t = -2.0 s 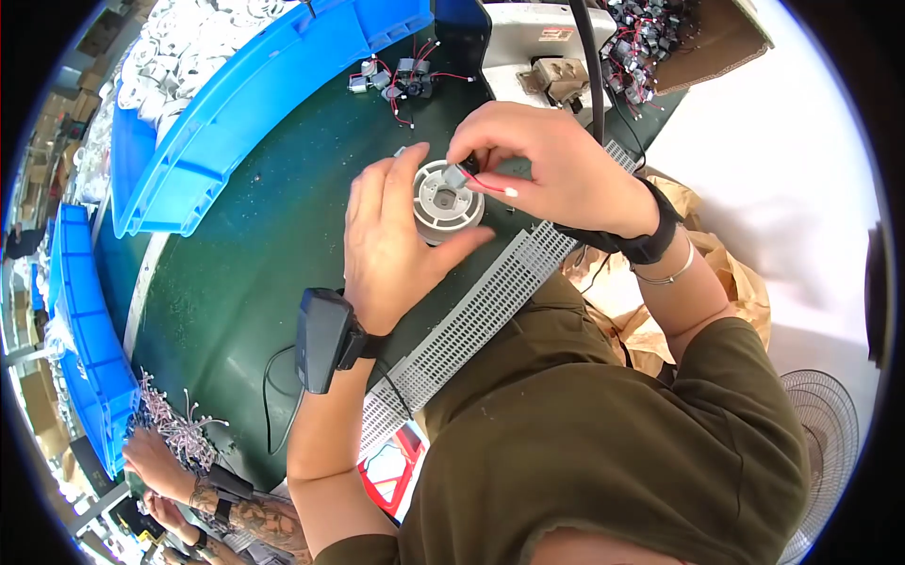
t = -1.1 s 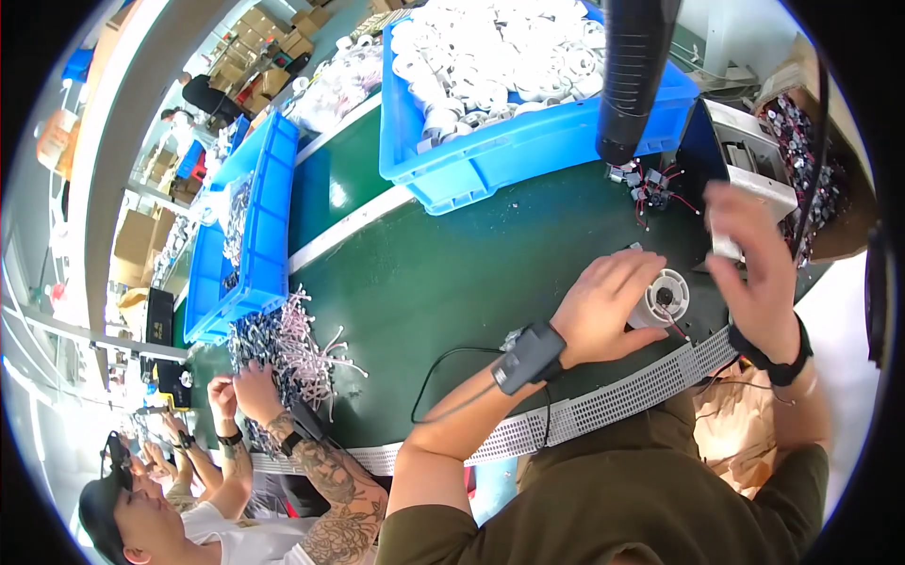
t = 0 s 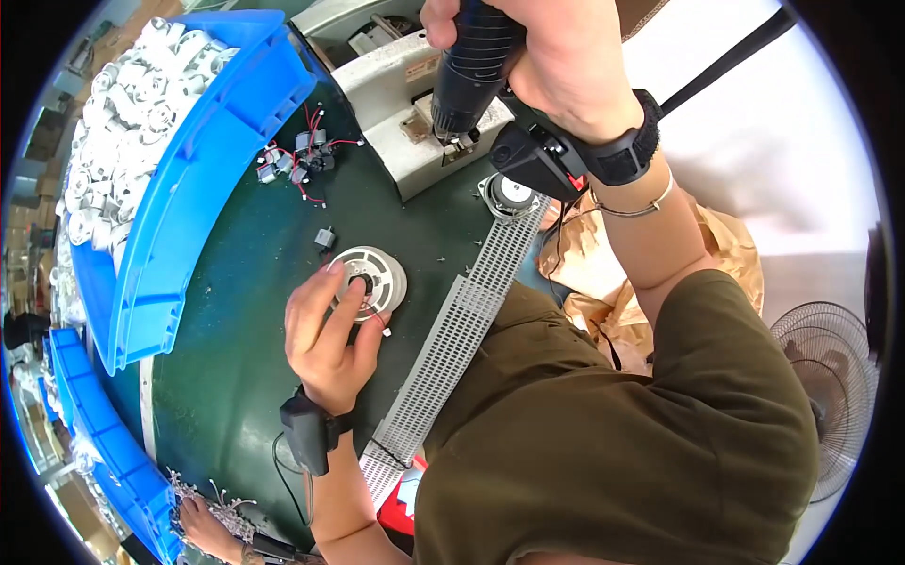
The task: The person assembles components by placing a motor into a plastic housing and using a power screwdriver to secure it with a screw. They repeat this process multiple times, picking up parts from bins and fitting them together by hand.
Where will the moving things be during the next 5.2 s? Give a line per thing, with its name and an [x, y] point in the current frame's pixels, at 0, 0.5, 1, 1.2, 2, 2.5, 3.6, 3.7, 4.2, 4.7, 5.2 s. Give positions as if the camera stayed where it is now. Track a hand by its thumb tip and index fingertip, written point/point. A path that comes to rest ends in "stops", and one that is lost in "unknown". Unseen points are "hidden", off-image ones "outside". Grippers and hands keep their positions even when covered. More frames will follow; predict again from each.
black power screwdriver: [477, 59] [489, 61] [517, 79] [545, 71] [387, 142] [385, 157] outside stops
round white plastic housing: [363, 281] [363, 283] [366, 287] [361, 284] [358, 292] [360, 290] hidden hidden [170, 446] [170, 446] hidden
round white plastic housing: hidden hidden hidden hidden hidden hidden hidden hidden hidden [53, 278] [328, 284]
small grey motor with wires: [325, 239] [325, 239] [325, 239] [325, 239] [325, 239] [325, 239] hidden hidden [289, 282] [334, 271] [364, 240]
left hand: [374, 312]/[358, 284] [369, 316]/[356, 287] [377, 314]/[359, 287] [387, 308]/[364, 280] [396, 303]/[372, 279] [400, 305]/[374, 278] [94, 271]/[81, 259] [109, 229]/[97, 213] [174, 176]/[149, 160] [51, 278]/[34, 262] [346, 298]/[303, 259]
right hand: outside outside outside outside [179, 259]/[170, 119] [190, 276]/[169, 161] [357, 227]/[338, 230] [330, 235]/[318, 235] [327, 289]/[288, 274] [363, 284]/[333, 252] [386, 254]/[357, 207]

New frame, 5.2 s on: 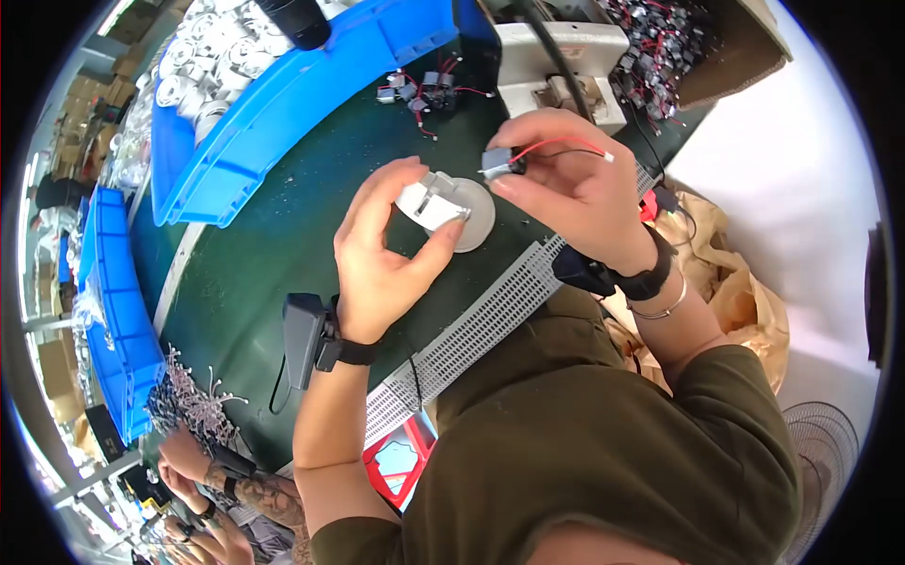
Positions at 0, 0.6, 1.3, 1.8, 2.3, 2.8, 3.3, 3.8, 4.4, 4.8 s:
black power screwdriver: [294, 18] [294, 18] [294, 18] [294, 18] [432, 23] [625, 79] [614, 82] [549, 104] [514, 115] [511, 123]
round white plastic housing: [431, 202] [469, 214] [465, 219] [461, 212] [468, 208] [456, 217] [457, 219] [456, 214] [469, 213] [471, 207]
small grey motor with wires: [501, 162] [506, 156] [463, 216] stops
left hand: [440, 222]/[419, 171] [483, 239]/[476, 182] [473, 246]/[449, 166] [473, 256]/[438, 168] [471, 238]/[464, 217] [452, 246]/[453, 222] [450, 248]/[452, 222] [472, 242]/[459, 217] [478, 246]/[464, 219] [482, 243]/[465, 215]
right hand: [506, 187]/[497, 138] [508, 182]/[500, 131] [482, 215]/[458, 196] [472, 140]/[439, 116] unknown

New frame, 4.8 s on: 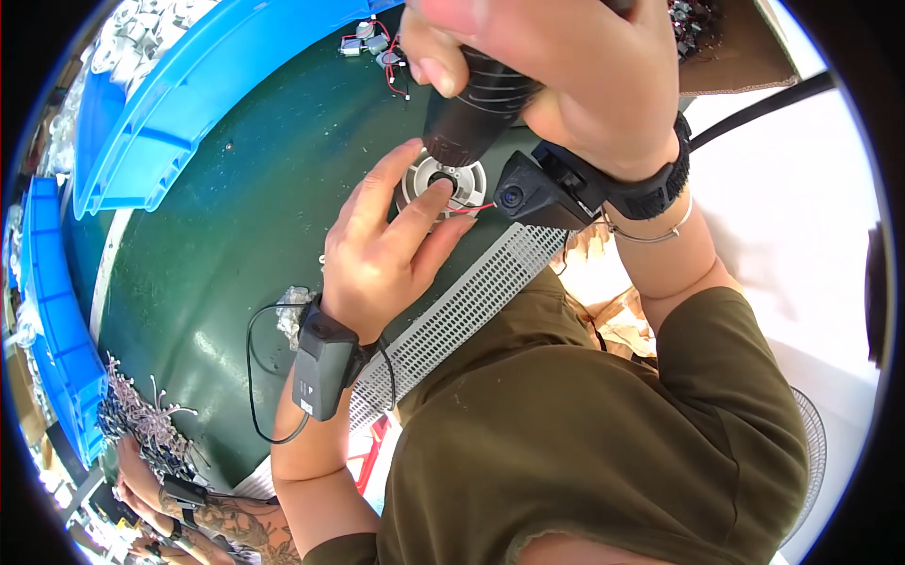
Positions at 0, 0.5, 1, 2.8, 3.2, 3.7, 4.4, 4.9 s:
black power screwdriver: [488, 89] [631, 44] [565, 27] outside outside outside outside hidden
round white plastic housing: hidden hidden hidden hidden hidden [124, 69] [436, 196] [434, 195]
small grey motor with wires: hidden hidden hidden [397, 133] [413, 114] [460, 123] [460, 160] [462, 163]
left hand: [454, 225]/[437, 194] [445, 216]/[412, 184] [137, 270]/[119, 272] [142, 122]/[120, 125] [143, 121]/[134, 114] [119, 99]/[103, 98] [434, 229]/[426, 181] [439, 242]/[404, 142]
right hand: [371, 12]/outside [673, 10]/outside outside [412, 172]/[388, 112] [416, 156]/[405, 96] [458, 164]/[452, 89] [471, 177]/[451, 132] [470, 185]/[457, 142]

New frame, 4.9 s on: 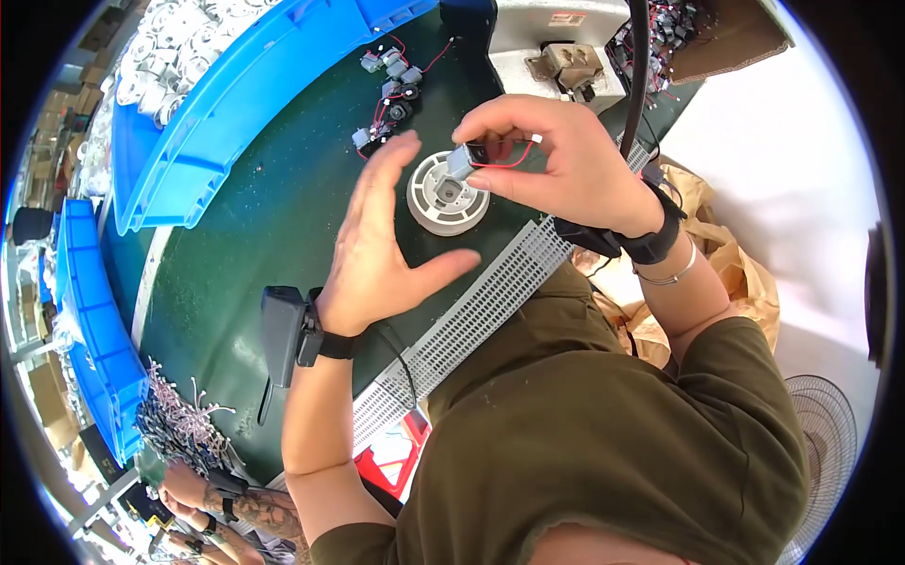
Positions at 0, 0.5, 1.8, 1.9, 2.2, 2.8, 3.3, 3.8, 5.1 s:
black power screwdriver: hidden hidden [600, 59] [601, 61] [610, 61] [616, 64] [606, 81] [551, 84] [588, 60]
round white plastic housing: [448, 192] [446, 185] [443, 194] [443, 194] [447, 192] [453, 188] [450, 186] [445, 189] [211, 226]
small grey motor with wires: [465, 160] [448, 188] stops
left hand: [457, 237]/[415, 145] [468, 224]/[423, 150] [437, 235]/[424, 203] [435, 236]/[425, 204] [437, 235]/[425, 202] [441, 234]/[427, 202] [449, 226]/[438, 190] [460, 225]/[444, 191] [240, 236]/[216, 232]
right hand: [477, 180]/[461, 141] [485, 207]/[442, 178] outside outside outside outside [624, 5]/outside outside outside

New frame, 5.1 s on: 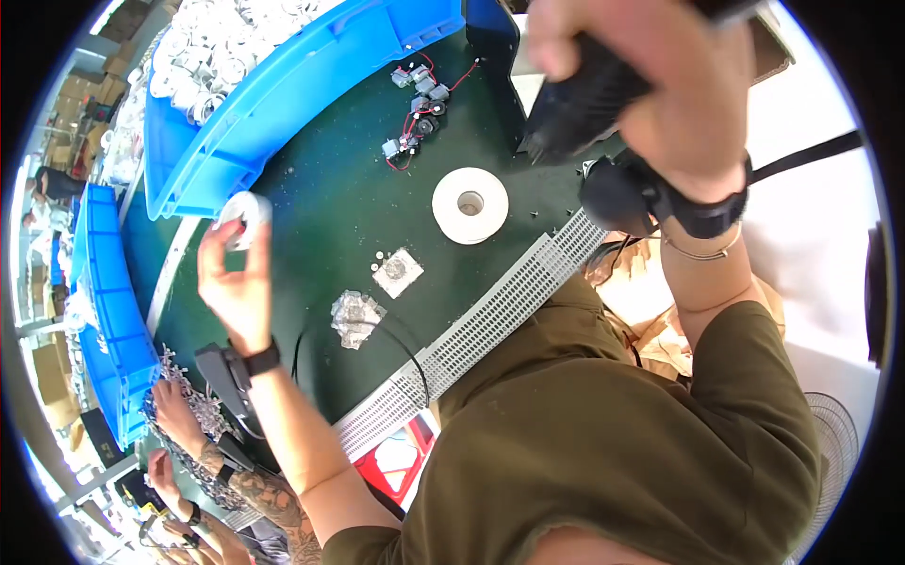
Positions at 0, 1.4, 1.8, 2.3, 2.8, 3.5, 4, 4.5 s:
black power screwdriver: [601, 82] outside outside outside outside outside [559, 30] [621, 79]
round white plastic housing: [243, 219] [204, 267] [204, 267] [204, 267] [204, 267] [204, 267] [204, 267] hidden
round white plastic housing: hidden hidden [194, 50] [493, 178] [482, 193] [458, 205] [495, 176] [529, 167]
small grey motor with wires: hidden [434, 139] [471, 120] [485, 170] hidden hidden [471, 201] [471, 201]
left hand: [267, 233]/[244, 228] [220, 79]/[201, 69] [208, 82]/[198, 51] [466, 239]/[472, 171] [465, 238]/[465, 156] [483, 254]/[473, 197] [476, 234]/[476, 208] [458, 245]/[464, 215]
right hand: outside [436, 165]/[415, 124] [468, 152]/[456, 107] [498, 187]/[479, 158] [488, 205]/[470, 198] [439, 68]/outside unknown

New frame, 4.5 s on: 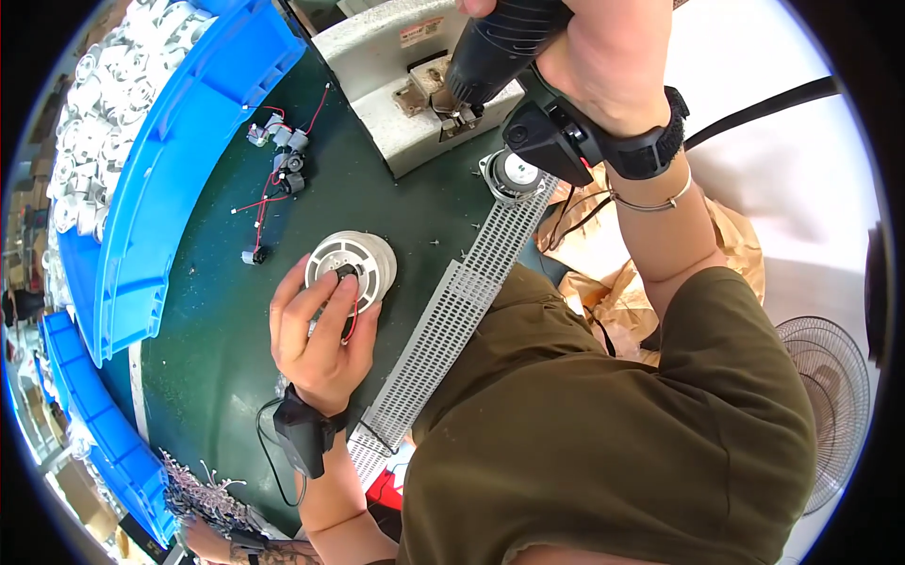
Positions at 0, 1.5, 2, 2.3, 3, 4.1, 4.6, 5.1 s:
black power screwdriver: [505, 42] [384, 123] [380, 151] [340, 88] [274, 46] [106, 123] stops
round white plastic housing: [348, 273] [350, 273] [353, 270] [313, 290] [169, 410] stops
round white plastic housing: hidden hidden hidden hidden hidden hidden [71, 252] [344, 262]
small grey motor with wires: [345, 275] [345, 275] [345, 275] [320, 283] hidden hidden [175, 409] [175, 409]
small grey motor with wires: [254, 256] [254, 256] [254, 256] [254, 256] [249, 246] [306, 222] [336, 235] [337, 218]
left hand: [363, 302]/[352, 279] [389, 284]/[361, 266] [391, 282]/[362, 266] [351, 291]/[313, 281] [262, 245]/[250, 237] [139, 235]/[132, 239] [55, 264]/[73, 250] [368, 292]/[337, 269]
right hand: outside [138, 267]/[90, 123] [174, 303]/[83, 212] unknown

